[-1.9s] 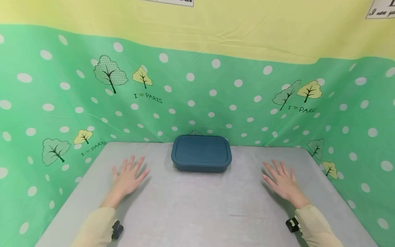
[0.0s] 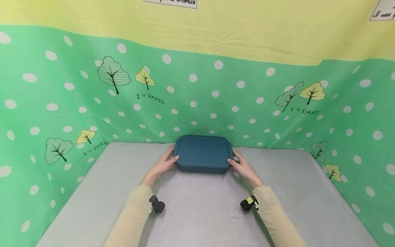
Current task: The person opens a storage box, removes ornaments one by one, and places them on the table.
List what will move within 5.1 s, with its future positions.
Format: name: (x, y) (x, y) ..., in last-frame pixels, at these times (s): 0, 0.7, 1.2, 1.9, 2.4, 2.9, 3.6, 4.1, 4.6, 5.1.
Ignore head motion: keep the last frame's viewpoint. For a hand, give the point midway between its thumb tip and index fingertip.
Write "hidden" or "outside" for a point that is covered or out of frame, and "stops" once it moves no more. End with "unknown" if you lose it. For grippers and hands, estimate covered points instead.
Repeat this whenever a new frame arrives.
blue box lid: (203, 151) (204, 149) (204, 150) (203, 158) (204, 164) (204, 170) (203, 180) (202, 187) (201, 190) (201, 193)
left hand: (173, 152) (173, 151) (173, 153) (170, 159) (170, 164) (169, 169) (166, 177) (164, 182) (163, 185) (163, 187)
right hand: (229, 155) (230, 153) (231, 155) (232, 161) (233, 167) (234, 172) (235, 180) (234, 186) (234, 189) (234, 191)

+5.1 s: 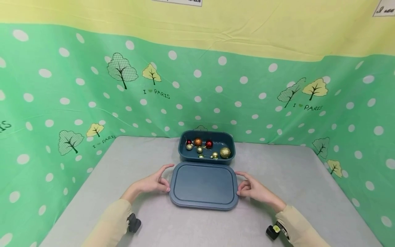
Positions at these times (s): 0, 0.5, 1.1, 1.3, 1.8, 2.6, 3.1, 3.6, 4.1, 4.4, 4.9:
large glittery gold ball ornament: (225, 152) (225, 152) (225, 152) (225, 152) (225, 152) (225, 152) (225, 152) (225, 152) (222, 153) (219, 151) (215, 152)
left hand: (168, 178) (168, 180) (170, 179) (170, 177) (171, 162) (180, 148) stops
right hand: (236, 184) (234, 185) (236, 185) (236, 184) (233, 177) (232, 162) (228, 151) (221, 146) (215, 147) (214, 148) (212, 151)

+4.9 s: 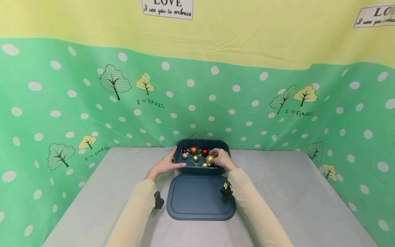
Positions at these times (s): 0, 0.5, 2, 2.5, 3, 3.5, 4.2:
large glittery gold ball ornament: (210, 159) (208, 157) (225, 158) (236, 157) (242, 161) stops
right hand: (208, 159) (206, 156) (225, 156) (237, 155) (244, 159) (245, 160) (246, 158)

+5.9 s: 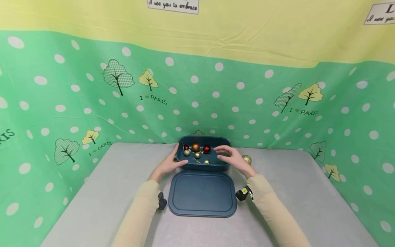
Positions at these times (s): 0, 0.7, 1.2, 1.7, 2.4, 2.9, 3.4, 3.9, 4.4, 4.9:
small shiny gold ball ornament: (206, 162) (206, 162) (206, 162) (205, 162) (206, 158) (210, 158) (219, 164) (230, 164) (243, 160) (253, 159)
right hand: (214, 153) (205, 155) (200, 161) (199, 164) (201, 158) (205, 159) (214, 165) (226, 164) (240, 158) (252, 159)

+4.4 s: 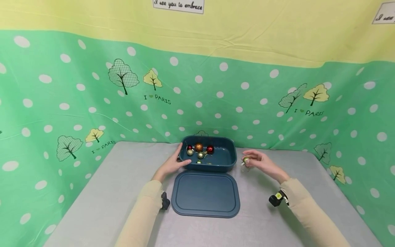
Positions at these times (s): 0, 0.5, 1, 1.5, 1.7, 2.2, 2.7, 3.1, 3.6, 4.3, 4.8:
small shiny gold ball ornament: (246, 161) (257, 160) (262, 161) (259, 162) stops
right hand: (243, 158) (256, 160) (260, 161) (256, 162) (256, 161) (258, 160) (263, 155) (257, 153) (246, 155) (226, 153) (212, 154)

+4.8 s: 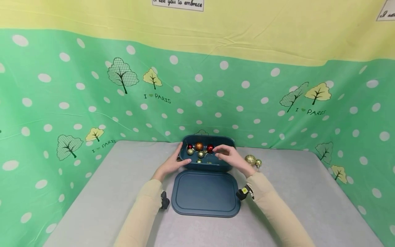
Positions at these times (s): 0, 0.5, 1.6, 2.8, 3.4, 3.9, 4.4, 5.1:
small gold ball ornament: (199, 161) (199, 161) (205, 160) (227, 156) (240, 158) (250, 155) (262, 157) (268, 159)
right hand: (212, 153) (201, 157) (201, 161) (222, 156) (236, 158) (247, 155) (259, 157) (267, 159)

